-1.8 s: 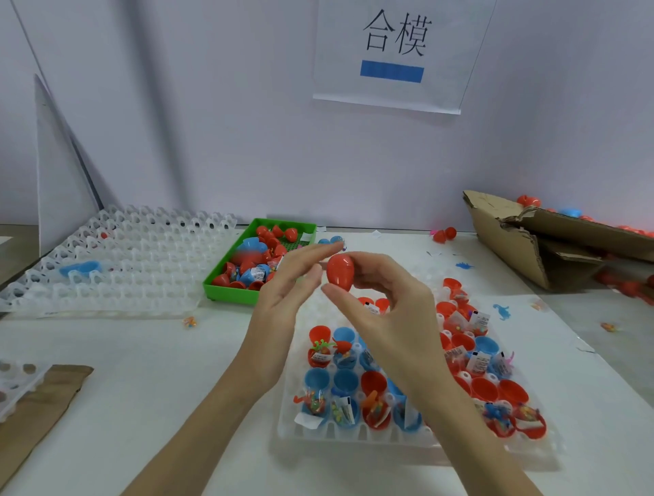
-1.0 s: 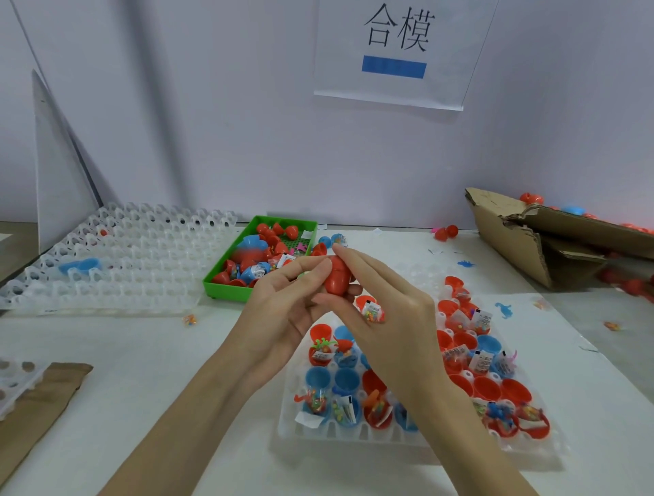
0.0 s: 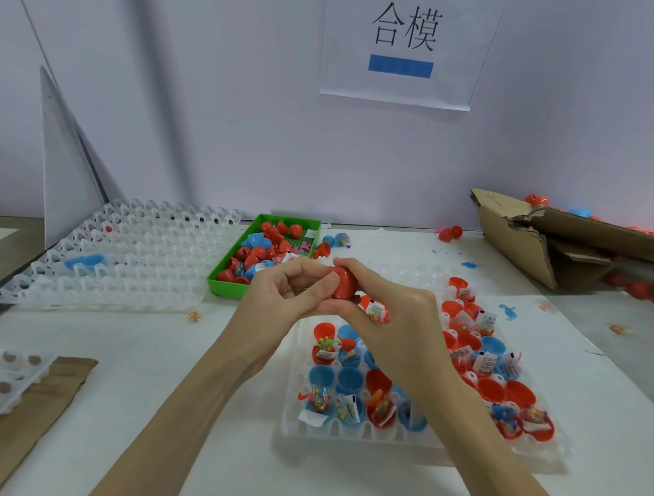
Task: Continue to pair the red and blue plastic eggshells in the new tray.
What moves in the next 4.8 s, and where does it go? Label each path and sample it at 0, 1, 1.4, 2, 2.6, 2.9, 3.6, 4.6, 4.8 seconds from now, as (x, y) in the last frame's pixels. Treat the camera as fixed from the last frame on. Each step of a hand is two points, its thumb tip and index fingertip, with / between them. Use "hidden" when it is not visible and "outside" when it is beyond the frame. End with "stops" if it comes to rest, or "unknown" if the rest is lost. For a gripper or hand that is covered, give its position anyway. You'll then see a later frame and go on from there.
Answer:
red plastic toy egg: (343, 283) (357, 276) (359, 280) (352, 289) (355, 285) (359, 281) (353, 283) (350, 290) (346, 291)
left hand: (335, 276)/(339, 272) (321, 259)/(324, 255) (355, 290)/(354, 257) (353, 300)/(351, 263) (354, 298)/(356, 260) (352, 286)/(364, 258) (349, 291)/(359, 261) (345, 298)/(353, 268) (345, 297)/(351, 268)
right hand: (331, 302)/(340, 255) (372, 254)/(332, 279) (371, 258)/(322, 279) (359, 269)/(319, 292) (371, 261)/(324, 292) (375, 258)/(330, 287) (366, 262)/(329, 280) (359, 268)/(325, 279) (358, 269)/(324, 281)

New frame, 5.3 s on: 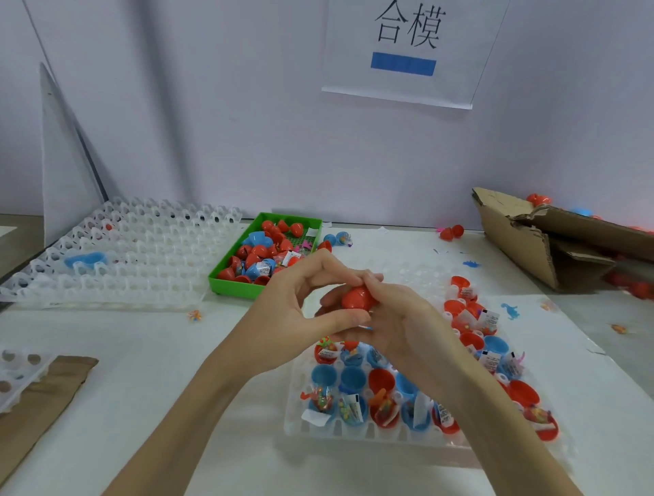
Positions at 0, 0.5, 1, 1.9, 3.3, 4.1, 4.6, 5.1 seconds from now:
red plastic toy egg: (358, 301) (348, 280) (352, 289) (349, 279) (376, 309) (376, 306) (373, 289) (359, 281)
left hand: (368, 313)/(359, 286) (360, 302)/(361, 247) (367, 300)/(369, 265) (357, 290)/(359, 260) (331, 302)/(343, 303) (333, 304)/(344, 302) (349, 306)/(352, 289) (354, 294)/(351, 273)
right hand: (365, 269)/(326, 284) (357, 276)/(327, 277) (361, 287)/(330, 287) (358, 278)/(320, 281) (419, 267)/(402, 265) (402, 296)/(368, 289) (409, 279)/(377, 270) (393, 271)/(367, 258)

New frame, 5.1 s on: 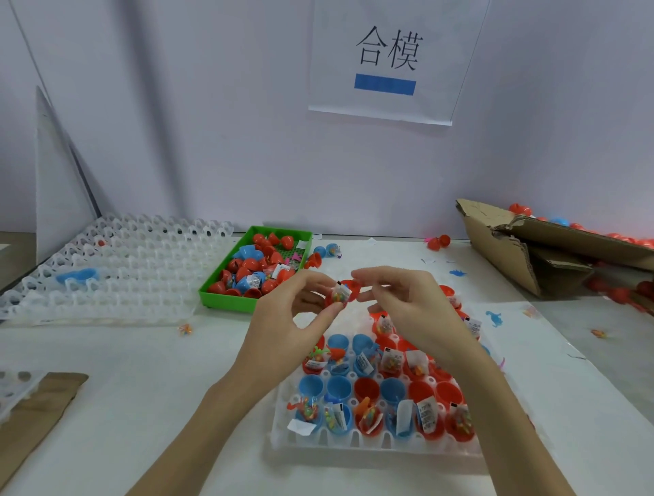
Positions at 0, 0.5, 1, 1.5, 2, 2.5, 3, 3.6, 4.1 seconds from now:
red plastic toy egg: (343, 292) (336, 281) (332, 287) (333, 285) (335, 283) (334, 278) (332, 283) (337, 285) (326, 293)
left hand: (339, 305)/(336, 285) (329, 294)/(328, 278) (328, 293)/(326, 274) (322, 285)/(321, 276) (329, 292)/(327, 265) (324, 279)/(337, 252) (337, 294)/(342, 261) (337, 287)/(344, 263) (341, 301)/(331, 278)
right hand: (377, 282)/(352, 270) (352, 270)/(347, 256) (335, 287)/(332, 267) (332, 286)/(333, 267) (341, 281)/(339, 266) (348, 277)/(338, 270) (340, 277)/(308, 279) (345, 280)/(313, 283) (327, 297)/(299, 296)

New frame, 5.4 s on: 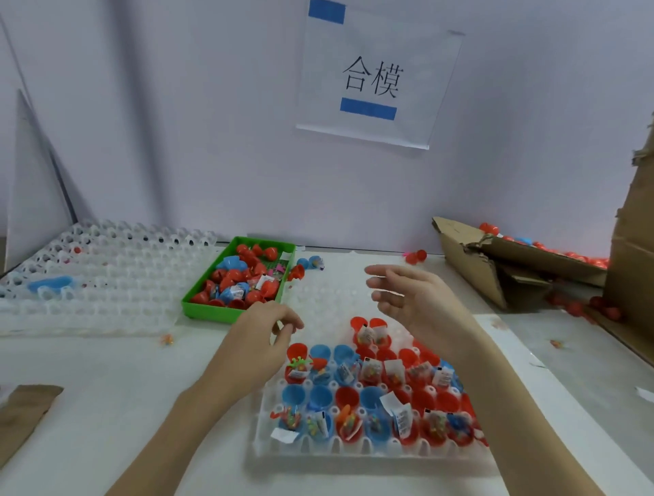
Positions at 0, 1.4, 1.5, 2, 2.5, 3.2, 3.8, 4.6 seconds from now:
red plastic toy egg: (361, 330) (311, 303) (308, 305) (314, 305) (312, 298) (314, 296) (305, 292) (305, 292)
left hand: (291, 324)/(302, 327) (306, 313)/(307, 296) (309, 310)/(311, 294) (300, 303)/(318, 285) (308, 303)/(297, 288) (300, 299)/(307, 279) (305, 298)/(301, 270) (311, 299)/(319, 272)
right hand: (385, 276)/(366, 275) (336, 285)/(333, 283) (324, 293)/(326, 284) (319, 294)/(320, 287) (314, 293)/(319, 282) (319, 290)/(317, 283) (317, 289)/(315, 284) (313, 291)/(288, 289)

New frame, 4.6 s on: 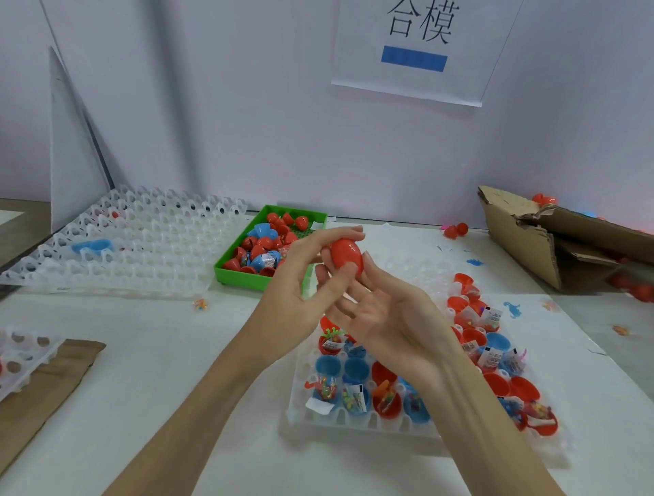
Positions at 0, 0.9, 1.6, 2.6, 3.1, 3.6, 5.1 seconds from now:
red plastic toy egg: (346, 257) (350, 270) (338, 266) (340, 274) (346, 260) (366, 267) hidden
left hand: (350, 267)/(359, 238) (366, 275)/(347, 248) (341, 275)/(342, 246) (344, 279)/(345, 255) (362, 279)/(353, 223) (377, 287)/(378, 236) (320, 263)/(336, 269)
right hand: (352, 258)/(325, 255) (345, 259)/(316, 263) (341, 261)/(315, 263) (345, 257)/(331, 270) (330, 263)/(338, 243) (341, 264)/(347, 254) (415, 290)/(414, 290)

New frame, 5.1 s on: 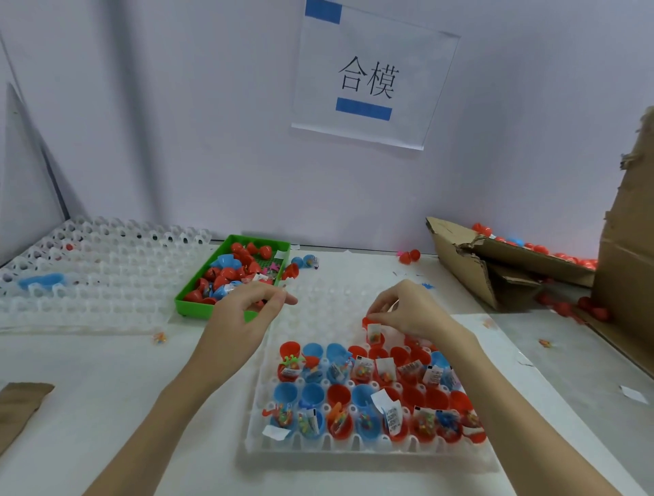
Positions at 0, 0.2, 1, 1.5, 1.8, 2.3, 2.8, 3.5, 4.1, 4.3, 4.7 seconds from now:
red plastic toy egg: (374, 330) (370, 322) (323, 307) (314, 301) (313, 298) (308, 294) (307, 297) (297, 291) (299, 292) (299, 295) (301, 299)
left hand: (278, 294)/(293, 299) (286, 300)/(299, 298) (323, 321)/(318, 300) (307, 311)/(309, 297) (307, 304)/(301, 281) (304, 305)/(301, 273) (301, 303)/(307, 272) (297, 286)/(308, 266) (310, 301)/(311, 268) (309, 302)/(307, 277) (321, 309)/(311, 280)
right hand: (369, 315)/(368, 315) (371, 304)/(370, 307) (336, 293)/(337, 295) (320, 291)/(321, 277) (321, 288)/(319, 279) (319, 288)/(319, 282) (314, 291)/(317, 283) (304, 285)/(279, 282) (306, 291)/(280, 290) (307, 287)/(277, 292) (308, 285)/(275, 296)

